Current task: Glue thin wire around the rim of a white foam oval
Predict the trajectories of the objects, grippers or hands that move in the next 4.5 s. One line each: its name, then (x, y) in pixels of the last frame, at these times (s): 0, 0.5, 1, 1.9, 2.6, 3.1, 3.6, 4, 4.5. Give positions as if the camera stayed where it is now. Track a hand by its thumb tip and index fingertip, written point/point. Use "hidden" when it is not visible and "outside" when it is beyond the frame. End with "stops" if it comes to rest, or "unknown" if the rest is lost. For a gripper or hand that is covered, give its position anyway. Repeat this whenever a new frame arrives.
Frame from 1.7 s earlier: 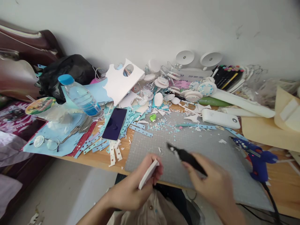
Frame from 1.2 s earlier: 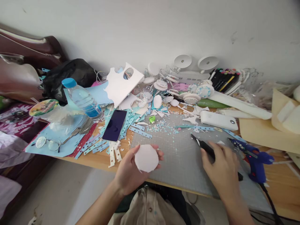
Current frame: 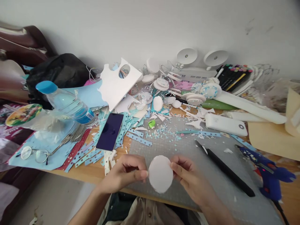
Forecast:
white foam oval: (161, 174) (159, 171) (127, 181) (137, 184) (145, 194) (148, 194) (150, 162) stops
thin wire: hidden hidden hidden hidden (161, 176) (161, 171) (194, 168) (172, 194) (172, 199)
left hand: (150, 174)/(144, 186) (155, 204)/(151, 147) (113, 200)/(135, 158) (147, 199)/(150, 178) (151, 177)/(155, 183) (156, 186)/(163, 187) (151, 150)/(153, 141) (164, 198)/(176, 191) (159, 196)/(169, 204)
right hand: (171, 163)/(173, 172) (170, 164)/(171, 172) (185, 149)/(175, 142) (194, 159)/(189, 160) (164, 176)/(163, 173) (166, 169)/(164, 176) (207, 177)/(200, 185) (177, 196)/(178, 211) (178, 201)/(178, 201)

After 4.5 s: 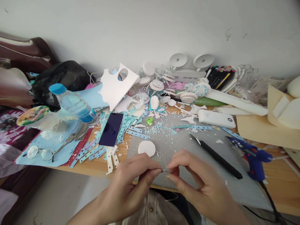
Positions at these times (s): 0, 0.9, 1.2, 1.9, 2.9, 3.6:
thin wire: (166, 172) (164, 177) (165, 182) (167, 174) (165, 167) (167, 171)
left hand: (155, 172)/(163, 176) (152, 173)/(161, 178) (150, 177)/(162, 184) (158, 170)/(162, 179) (158, 164)/(161, 174) (161, 168)/(163, 179)
right hand: (171, 174)/(170, 172) (168, 175)/(168, 177) (170, 189)/(171, 188) (177, 176)/(171, 172) (175, 174)/(169, 174) (176, 175)/(171, 178)

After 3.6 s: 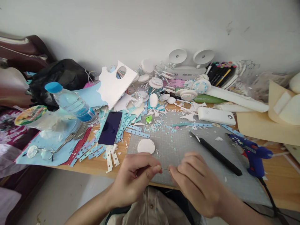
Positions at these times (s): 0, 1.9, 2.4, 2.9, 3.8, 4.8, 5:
white foam oval: (146, 147) (146, 147) (146, 147) (146, 147) (150, 139) (139, 133) (140, 134)
thin wire: (166, 169) hidden (233, 173) (200, 156) (164, 137) stops

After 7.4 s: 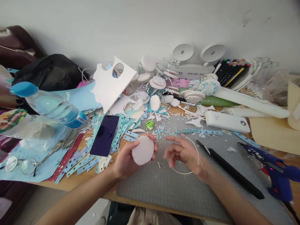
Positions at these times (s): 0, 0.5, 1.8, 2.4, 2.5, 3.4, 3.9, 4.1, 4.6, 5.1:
white foam oval: (143, 151) (147, 159) (153, 159) (158, 162) (158, 163) (158, 161) (154, 154) (152, 153) (153, 157) (154, 161)
thin wire: (184, 156) (188, 165) (183, 152) (171, 160) (171, 160) (181, 164) (187, 155) (189, 154) (190, 160) (185, 161)
left hand: (140, 139)/(154, 141) (131, 159)/(159, 144) (144, 169)/(162, 143) (160, 199)/(166, 151) (161, 198)/(167, 152) (163, 192)/(165, 149) (147, 150)/(159, 138) (141, 139)/(159, 136) (147, 143)/(166, 143) (149, 152)/(167, 148)
right hand: (198, 171)/(168, 140) (203, 167)/(165, 157) (195, 167)/(170, 144) (159, 192)/(160, 149) (159, 187)/(161, 148) (161, 183)/(167, 144) (196, 146)/(170, 150) (202, 143)/(175, 155) (197, 148)/(175, 163) (194, 153)/(177, 165)

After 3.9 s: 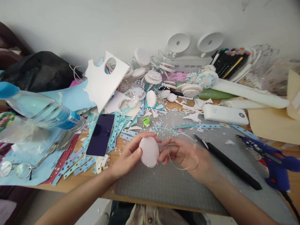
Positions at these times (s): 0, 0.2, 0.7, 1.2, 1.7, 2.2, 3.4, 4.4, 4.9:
white foam oval: (149, 152) (147, 152) (148, 155) (149, 159) (155, 157) (156, 160) (157, 159) (145, 149) (147, 154)
thin wire: (183, 152) (185, 151) (186, 157) (182, 158) (169, 159) (168, 160) (170, 158) hidden hidden
left hand: (141, 149)/(155, 135) (135, 137)/(154, 133) (140, 142)/(161, 140) (143, 150)/(162, 145) (155, 167)/(162, 142) (156, 180)/(162, 145) (159, 179)/(164, 145) (132, 142)/(155, 133) (139, 166)/(148, 135)
right hand: (192, 142)/(166, 147) (198, 138)/(171, 152) (193, 144)/(172, 160) (190, 149)/(174, 161) (160, 183)/(162, 154) (162, 184)/(164, 144) (160, 172)/(161, 143) (162, 127)/(171, 99) unknown

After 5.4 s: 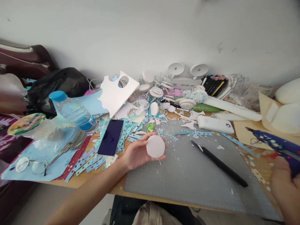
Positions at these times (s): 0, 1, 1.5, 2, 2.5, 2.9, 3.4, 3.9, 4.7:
white foam oval: (156, 146) (155, 145) (155, 145) (156, 146) (157, 147) (158, 150) (160, 152) (162, 154) (162, 154)
blue hot glue gun: (280, 148) (196, 146) (195, 145) (196, 144) (196, 144) (197, 144) (198, 145) (198, 148) (199, 152)
left hand: (149, 143)/(156, 135) (147, 134)/(159, 136) (146, 134)/(159, 136) (148, 135)/(160, 137) (149, 136)/(161, 140) (149, 138)/(164, 143) (152, 142)/(164, 144) (156, 146)/(166, 146) (156, 147)/(165, 147)
right hand: (270, 157)/(280, 162) (187, 147)/(191, 146) (187, 146)/(191, 146) (189, 145)/(191, 144) (189, 143)/(192, 144) (189, 143)/(192, 143) (190, 143)/(194, 143) (189, 146)/(193, 145) (186, 149)/(192, 147)

